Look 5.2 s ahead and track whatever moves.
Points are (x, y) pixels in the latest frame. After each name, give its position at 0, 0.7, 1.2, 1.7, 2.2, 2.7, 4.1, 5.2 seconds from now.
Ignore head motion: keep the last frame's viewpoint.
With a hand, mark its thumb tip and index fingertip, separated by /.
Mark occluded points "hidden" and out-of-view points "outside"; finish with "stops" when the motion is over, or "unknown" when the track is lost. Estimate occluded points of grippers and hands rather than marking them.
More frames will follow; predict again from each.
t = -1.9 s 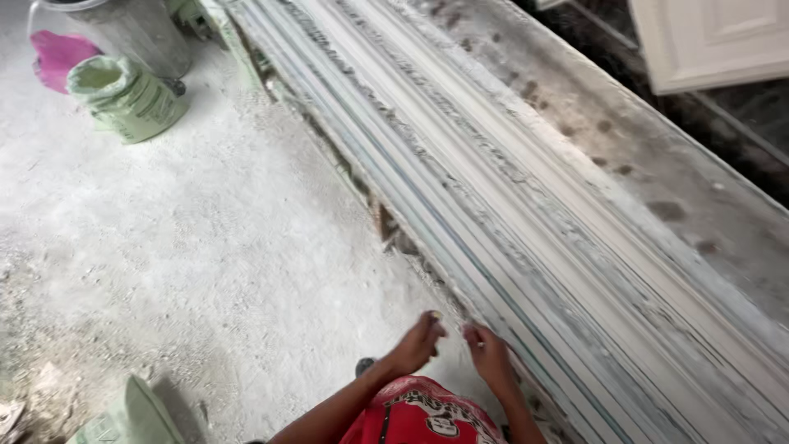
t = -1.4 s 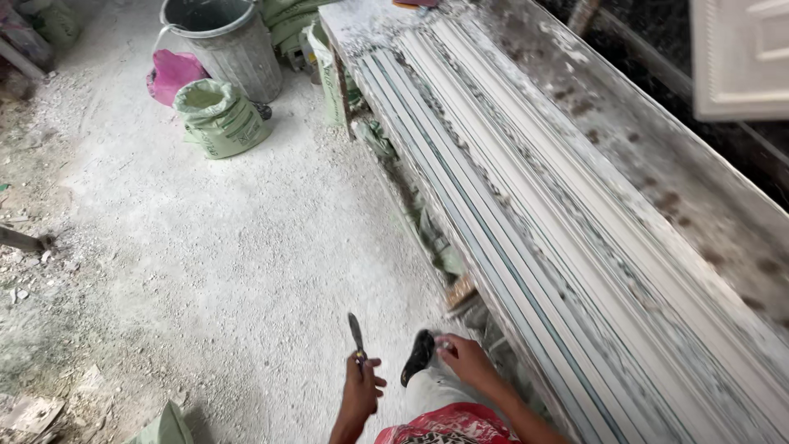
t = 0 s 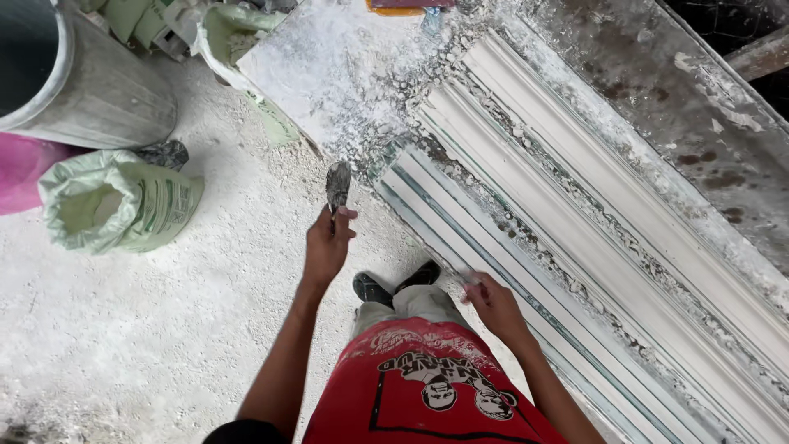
metal putty knife: (337, 195) (336, 202) (349, 190) (347, 191) (344, 192) (350, 188) (351, 180) (309, 187)
left hand: (346, 209)/(353, 212) (337, 233)/(337, 197) (335, 229)/(356, 198) (326, 224)/(357, 200) (309, 219)/(351, 203) (317, 214)/(359, 199) (318, 208)/(358, 189) (288, 215)/(327, 188)
right hand: (468, 289)/(471, 278) (389, 183)/(387, 157) (380, 163)/(373, 148) (412, 204)/(409, 195) (405, 208)/(404, 198) (401, 209)/(407, 210) (393, 208)/(401, 211) (379, 203)/(386, 204)

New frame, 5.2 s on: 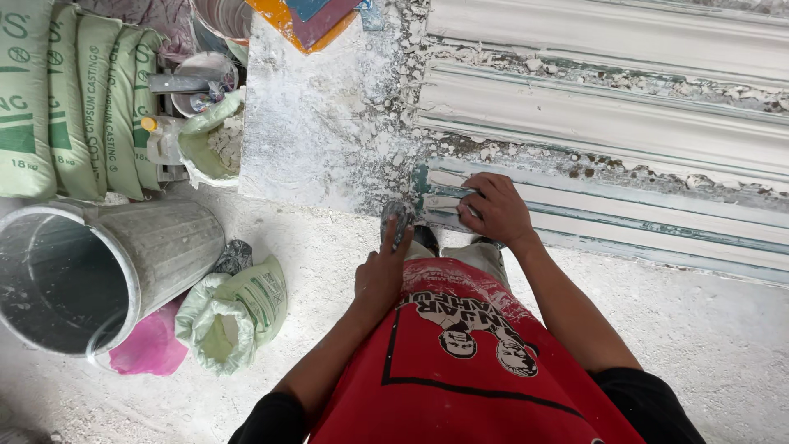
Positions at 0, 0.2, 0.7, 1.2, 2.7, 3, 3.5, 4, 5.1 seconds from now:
metal putty knife: (394, 228) (405, 205) (403, 218) (396, 154) (423, 162) (483, 181) (479, 168) (536, 189) (594, 199)
left hand: (393, 260)/(409, 221) (398, 250)/(414, 213) (410, 261)/(416, 213) (367, 179)/(404, 171) (394, 172)/(430, 181) (440, 187)/(470, 198) (449, 176)/(479, 191) (515, 199)/(534, 207) (563, 207)/(581, 217)
right hand: (461, 207)/(468, 205) (461, 206)/(468, 203) (460, 203)/(467, 200) (414, 234)/(414, 216) (665, 220)/(692, 218) (658, 219)/(685, 221) (649, 221)/(678, 223) stops

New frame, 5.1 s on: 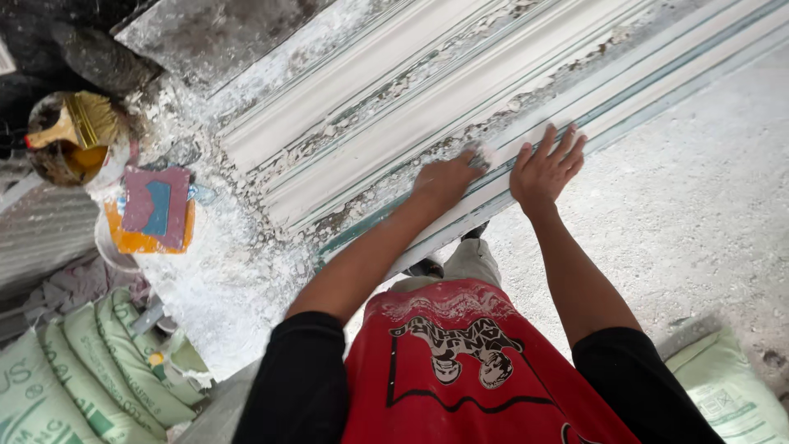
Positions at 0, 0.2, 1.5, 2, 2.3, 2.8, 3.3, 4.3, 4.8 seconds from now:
metal putty knife: (471, 162) (432, 183) (472, 147) (496, 134) (582, 91) (610, 75) (564, 102) (641, 32) (682, 15)
left hand: (456, 187)/(477, 181) (415, 207)/(442, 198) (458, 170)/(487, 162) (485, 157)/(510, 149) (572, 119)/(591, 116) (601, 101)/(616, 91) (541, 127)/(575, 116) (614, 62)/(644, 52) (661, 40)/(686, 38)
right hand: (528, 143)/(554, 123) (525, 142)/(550, 122) (591, 96)/(614, 72) (598, 101)/(617, 76) (611, 104)/(631, 84) (609, 111)/(636, 88) (607, 124)/(629, 97) outside outside

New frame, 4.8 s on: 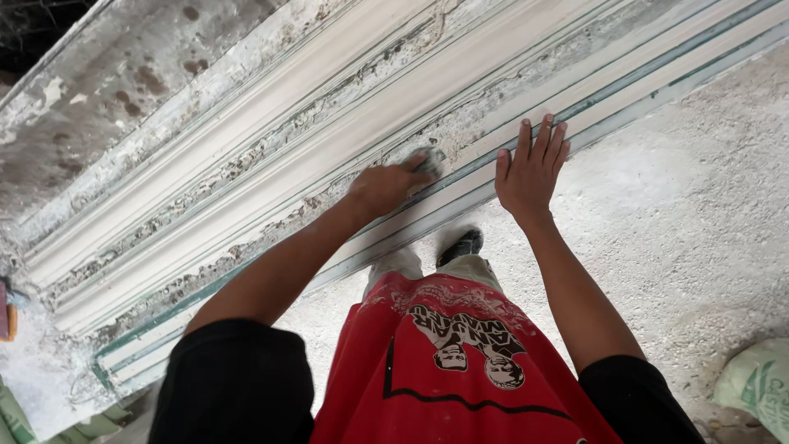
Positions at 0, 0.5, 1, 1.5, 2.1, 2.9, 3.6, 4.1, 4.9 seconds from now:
metal putty knife: (423, 164) (442, 144) (478, 131) (481, 123) (451, 147) (564, 93) (608, 87) (599, 75) (602, 55)
left hand: (402, 188)/(432, 182) (418, 171)/(449, 163) (457, 149)/(487, 150) (458, 146)/(489, 144) (439, 166)/(466, 162) (536, 122)/(568, 111) (590, 115)/(620, 102) (587, 97)/(618, 83) (589, 84)/(612, 77)
right hand: (503, 150)/(527, 122) (503, 150)/(526, 122) (505, 149)/(532, 124) (504, 153)/(534, 126) (503, 152)/(535, 128) (657, 70)/(698, 43) (663, 80)/(690, 56) (649, 80)/(674, 53) outside

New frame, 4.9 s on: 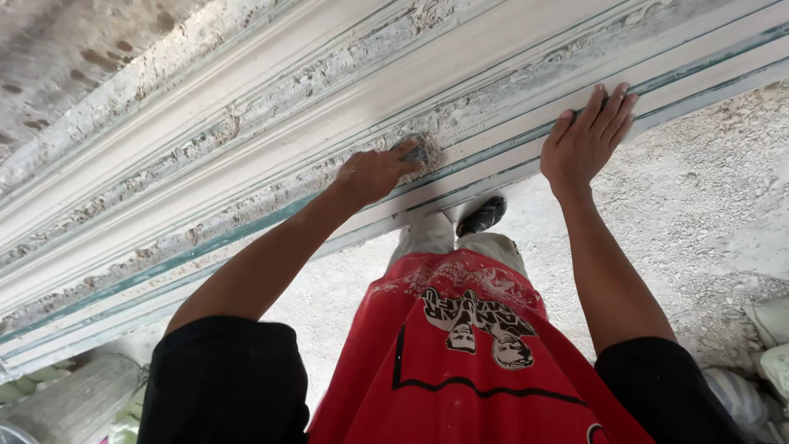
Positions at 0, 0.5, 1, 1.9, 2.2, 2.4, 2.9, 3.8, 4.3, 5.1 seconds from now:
metal putty knife: (412, 152) (458, 149) (395, 173) (543, 100) (430, 152) (481, 132) (428, 153) (542, 95) (498, 115) (658, 58)
left hand: (397, 177)/(420, 171) (440, 169)/(466, 162) (380, 197)/(405, 185) (534, 126)/(546, 121) (404, 178)/(437, 169) (458, 158)/(487, 149) (407, 172)/(446, 161) (511, 124)/(541, 117) (482, 141)/(507, 130) (659, 86)/(669, 76)
right hand: (570, 112)/(599, 86) (575, 111)/(601, 87) (575, 117)/(599, 91) (578, 111)/(607, 84) (573, 123)/(607, 98) (569, 127)/(601, 101) (741, 54)/outside (781, 26)/outside (773, 27)/outside (773, 29)/outside

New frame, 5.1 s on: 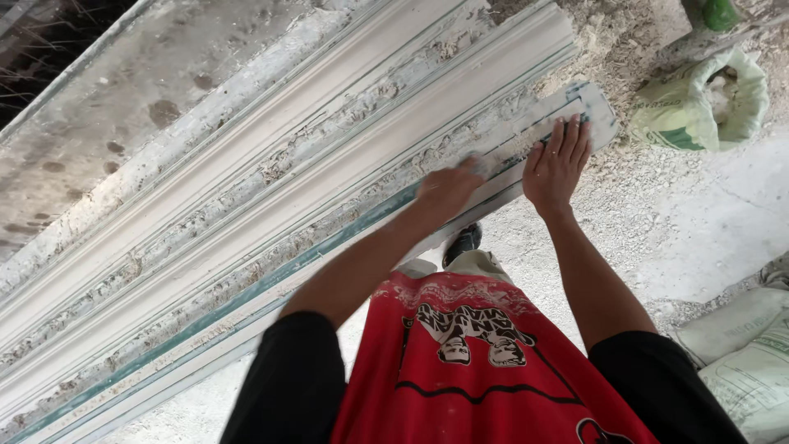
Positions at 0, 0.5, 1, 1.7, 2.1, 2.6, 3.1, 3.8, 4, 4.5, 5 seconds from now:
metal putty knife: (472, 169) (481, 148) (430, 179) (541, 114) (463, 164) (510, 141) (540, 121) (558, 157) (564, 172) (546, 125) (555, 135)
left hand: (477, 190)/(486, 180) (470, 175)/(488, 169) (416, 203)/(438, 193) (531, 136)/(544, 133) (450, 190)/(472, 176) (506, 163)/(517, 159) (538, 145)/(551, 139) (580, 192)/(576, 155) (582, 189)/(575, 156) (567, 144)/(563, 122) (578, 167)/(575, 138)
right hand: (541, 144)/(562, 119) (537, 145)/(556, 122) (589, 112)/(600, 97) (585, 119)/(600, 101) (587, 123)/(603, 104) (599, 124)/(607, 112) (596, 125)/(591, 125) (571, 113)/(556, 142) (571, 114)/(556, 141) (573, 113)/(548, 141) (580, 110)/(552, 139)

